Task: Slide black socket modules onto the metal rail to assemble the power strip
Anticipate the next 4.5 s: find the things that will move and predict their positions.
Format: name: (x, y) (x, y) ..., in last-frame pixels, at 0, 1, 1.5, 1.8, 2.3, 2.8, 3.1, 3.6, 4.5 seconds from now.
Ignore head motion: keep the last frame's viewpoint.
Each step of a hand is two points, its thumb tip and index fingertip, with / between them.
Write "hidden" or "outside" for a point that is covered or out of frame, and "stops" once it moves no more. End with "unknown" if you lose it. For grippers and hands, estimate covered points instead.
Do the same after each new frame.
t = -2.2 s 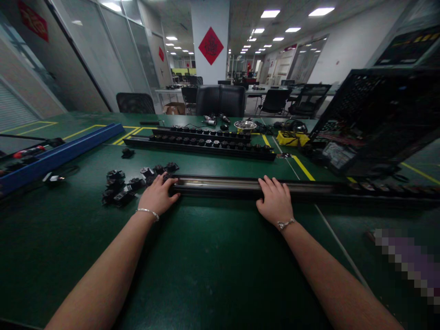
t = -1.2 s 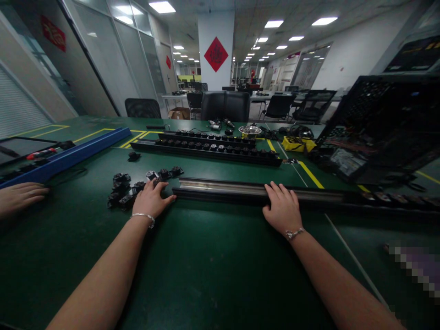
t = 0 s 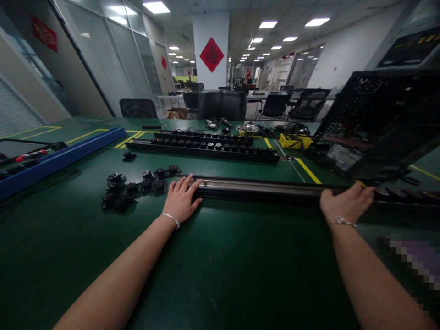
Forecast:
black socket module: hidden (341, 191) (333, 189) (328, 188) (313, 188) (305, 187) (304, 187) (297, 187) (284, 186)
right hand: (328, 189)/(360, 184) (330, 187)/(339, 186) unknown

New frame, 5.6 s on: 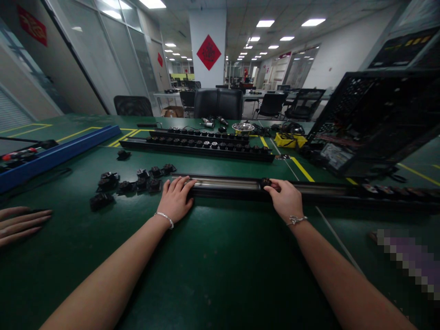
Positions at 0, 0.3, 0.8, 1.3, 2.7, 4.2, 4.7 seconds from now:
black socket module: (265, 183) (261, 183) (259, 184) (255, 183) (236, 183) (233, 181) (229, 181)
left hand: (190, 198)/(195, 181) (190, 198)/(195, 181) (191, 197)/(195, 181) (191, 198)/(195, 181) (191, 198)/(195, 181) (239, 201)/(241, 181) (233, 198)/(237, 181)
right hand: (267, 185)/(268, 181) (268, 186)/(266, 181) (266, 186)/(263, 180) (262, 188)/(259, 181) (245, 202)/(241, 184) (252, 201)/(244, 190) (250, 198)/(253, 186)

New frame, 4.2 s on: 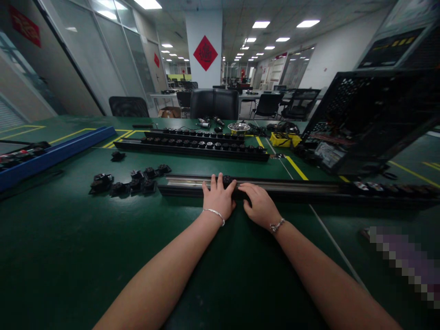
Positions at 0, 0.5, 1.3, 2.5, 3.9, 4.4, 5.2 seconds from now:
black socket module: (227, 181) (223, 181) (207, 180) (184, 180) (164, 179) (159, 179) (155, 178)
left hand: (233, 201)/(235, 181) (228, 198)/(232, 181) (213, 196)/(216, 179) (191, 196)/(193, 178) (180, 190)/(175, 177) (173, 185)/(170, 177) (166, 182)/(165, 177)
right hand: (246, 200)/(238, 189) (244, 198)/(247, 185) (245, 195)/(249, 191) stops

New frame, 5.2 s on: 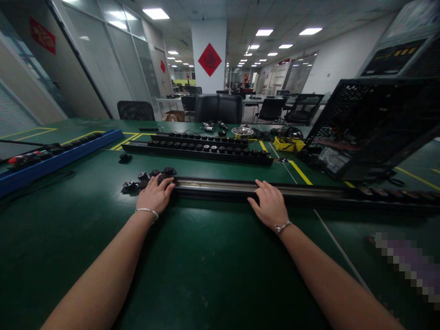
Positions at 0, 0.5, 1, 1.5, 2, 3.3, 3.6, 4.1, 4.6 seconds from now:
long black metal rail: (288, 194) (288, 194) (289, 195) (285, 195) (258, 196) stops
black socket module: (162, 180) (148, 178) (122, 180) (118, 184) (114, 189) stops
black socket module: hidden hidden hidden hidden hidden (306, 189) (302, 189) (290, 189) (277, 189)
left hand: (172, 184)/(171, 179) (159, 183)/(157, 176) (137, 183)/(130, 177) (144, 177)/(133, 164) (204, 192)/(203, 183) stops
right hand: (250, 198)/(254, 195) (250, 198)/(253, 194) (281, 196)/(277, 192) (288, 198)/(284, 199) (268, 199)/(264, 199) (300, 190)/(307, 184) (298, 191)/(301, 184) (292, 193)/(290, 180) (286, 195)/(279, 182)

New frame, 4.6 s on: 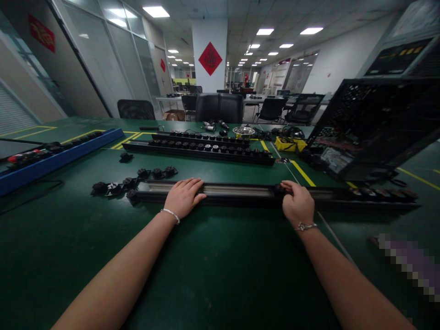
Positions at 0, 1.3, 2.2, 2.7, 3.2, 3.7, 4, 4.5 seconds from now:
black socket module: (280, 190) (252, 190) (240, 189) (240, 188) (238, 189) (233, 188) (227, 188) (218, 187)
left hand: (205, 195)/(204, 182) (218, 209)/(226, 194) (241, 215)/(248, 192) (242, 212)/(248, 188) (241, 211)/(246, 191) (236, 210)/(241, 190) (229, 209)/(235, 190) (221, 208)/(227, 189)
right hand: (288, 196)/(281, 183) (263, 202)/(252, 184) (253, 212)/(242, 186) (255, 211)/(245, 185) (260, 205)/(254, 184) stops

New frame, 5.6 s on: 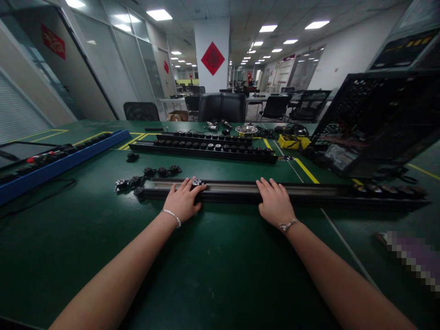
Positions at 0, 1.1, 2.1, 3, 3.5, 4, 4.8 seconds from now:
black socket module: (197, 184) (177, 183) (159, 183) (145, 183) (136, 183) hidden hidden
left hand: (200, 203)/(204, 186) (181, 200)/(184, 185) (167, 192)/(167, 183) (151, 185)/(152, 182) (143, 183)/(144, 184) (157, 183)/(151, 179) (224, 189)/(220, 179)
right hand: (263, 201)/(257, 181) (251, 199)/(255, 189) (253, 198)/(258, 196) (253, 198)/(258, 195) (253, 198)/(258, 195) (255, 196)/(259, 196) (335, 191)/(356, 184)

